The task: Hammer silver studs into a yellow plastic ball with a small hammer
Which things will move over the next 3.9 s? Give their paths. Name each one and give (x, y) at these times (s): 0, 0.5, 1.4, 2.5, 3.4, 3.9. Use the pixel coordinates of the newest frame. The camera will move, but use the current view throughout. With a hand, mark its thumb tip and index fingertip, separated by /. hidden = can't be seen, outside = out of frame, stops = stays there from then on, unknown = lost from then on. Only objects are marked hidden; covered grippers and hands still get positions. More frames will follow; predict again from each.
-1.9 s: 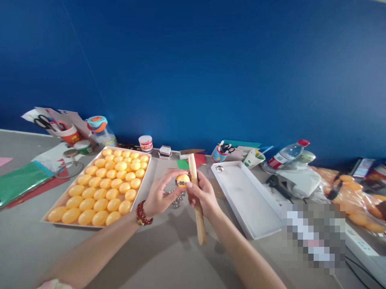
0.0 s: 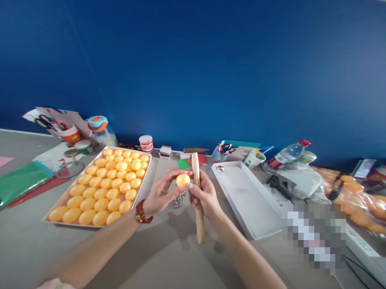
small wooden-handled hammer: (198, 195) (198, 196) (196, 197) (200, 196) (196, 207) (198, 211)
yellow plastic ball with silver studs: (183, 181) (182, 182) (182, 185) (174, 187) (172, 199) (172, 199)
left hand: (184, 189)/(187, 174) (183, 190)/(184, 175) (185, 190)/(187, 178) (179, 191)/(178, 180) (174, 204)/(176, 191) (174, 204)/(176, 193)
right hand: (188, 183)/(190, 174) (187, 183)/(188, 172) (185, 186)/(185, 173) (184, 182)/(190, 183) (183, 198)/(186, 199) (181, 199)/(185, 198)

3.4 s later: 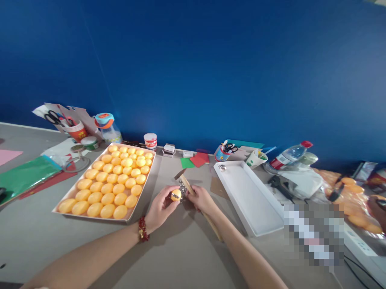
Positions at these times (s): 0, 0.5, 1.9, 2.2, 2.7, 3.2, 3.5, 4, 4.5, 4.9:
small wooden-handled hammer: (198, 204) (202, 207) (199, 211) stops

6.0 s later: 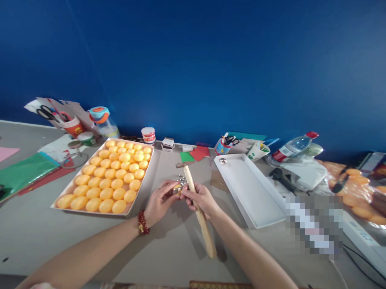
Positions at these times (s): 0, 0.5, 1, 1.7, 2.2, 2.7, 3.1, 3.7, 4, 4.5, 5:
small wooden-handled hammer: (198, 209) (198, 208) (197, 208) (196, 208) (196, 209) (196, 209) (196, 208) (198, 207) (204, 210) (198, 200) (198, 201)
yellow plastic ball with silver studs: (177, 189) (177, 189) (177, 190) (177, 190) (176, 190) (176, 190) (176, 190) (177, 191) (175, 190) (171, 188) (170, 186)
left hand: (178, 195)/(181, 184) (177, 195)/(181, 183) (178, 195)/(181, 184) (178, 196)/(181, 185) (178, 195)/(180, 185) (177, 195)/(181, 185) (178, 195)/(180, 185) (178, 196)/(182, 185) (176, 194)/(181, 185) (173, 189)/(177, 181) (173, 188)/(174, 178)
right hand: (182, 190)/(184, 190) (182, 190)/(184, 190) (181, 190)/(185, 190) (181, 190)/(184, 190) (180, 190)/(183, 190) (180, 190)/(183, 190) (180, 190)/(183, 190) (182, 192)/(185, 190) (190, 193)/(191, 198) (194, 201)/(195, 204) (194, 202)/(195, 205)

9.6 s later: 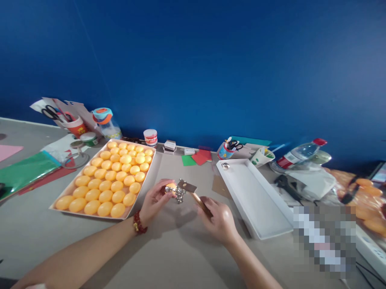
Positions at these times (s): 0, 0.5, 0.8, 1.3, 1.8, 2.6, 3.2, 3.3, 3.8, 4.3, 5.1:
small wooden-handled hammer: (201, 205) (208, 225) (202, 229) (200, 230) (199, 231) (198, 230) (197, 229) (197, 229) (199, 230) (199, 233) (200, 233)
yellow plastic ball with silver studs: (171, 189) (178, 200) (181, 205) (182, 205) (181, 207) (181, 208) stops
left hand: (171, 194)/(174, 183) (179, 208)/(180, 194) (182, 214)/(184, 199) (182, 214)/(185, 198) (181, 215)/(184, 201) (179, 205)/(183, 203) (181, 207)/(185, 205) (182, 207)/(185, 206) (183, 213)/(187, 202) (181, 215)/(185, 201) (184, 217)/(187, 202)
right hand: (199, 206)/(197, 205) (192, 205)/(193, 203) (186, 208)/(186, 206) (185, 208)/(184, 205) (184, 208)/(184, 207) (182, 211)/(185, 207) (182, 212)/(185, 209) (181, 212)/(184, 209) (185, 208)/(185, 206) (184, 209)/(183, 206) (188, 209)/(183, 210)

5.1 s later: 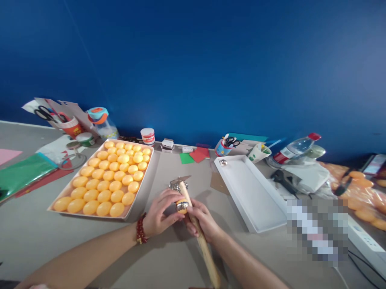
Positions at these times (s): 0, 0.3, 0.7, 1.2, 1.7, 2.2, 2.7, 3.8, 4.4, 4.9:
small wooden-handled hammer: (198, 229) (197, 228) (200, 224) (192, 204) (193, 204) (192, 203) (193, 202) (198, 225) stops
yellow plastic ball with silver studs: (182, 206) (181, 205) (175, 197) (168, 188) (168, 188) (168, 189) (169, 190) (181, 206) stops
left hand: (182, 214)/(186, 199) (181, 213)/(184, 195) (176, 204)/(179, 190) (170, 190)/(172, 179) (171, 190)/(173, 180) (171, 191)/(173, 180) (170, 192)/(173, 181) (181, 215)/(185, 201) (176, 208)/(183, 202) (179, 213)/(183, 201)
right hand: (187, 206)/(182, 207) (185, 205)/(181, 204) (189, 200)/(184, 203) (190, 208)/(190, 211) (191, 207)/(193, 212) (191, 208)/(193, 213) (192, 206)/(193, 211) (182, 210)/(183, 203) stops

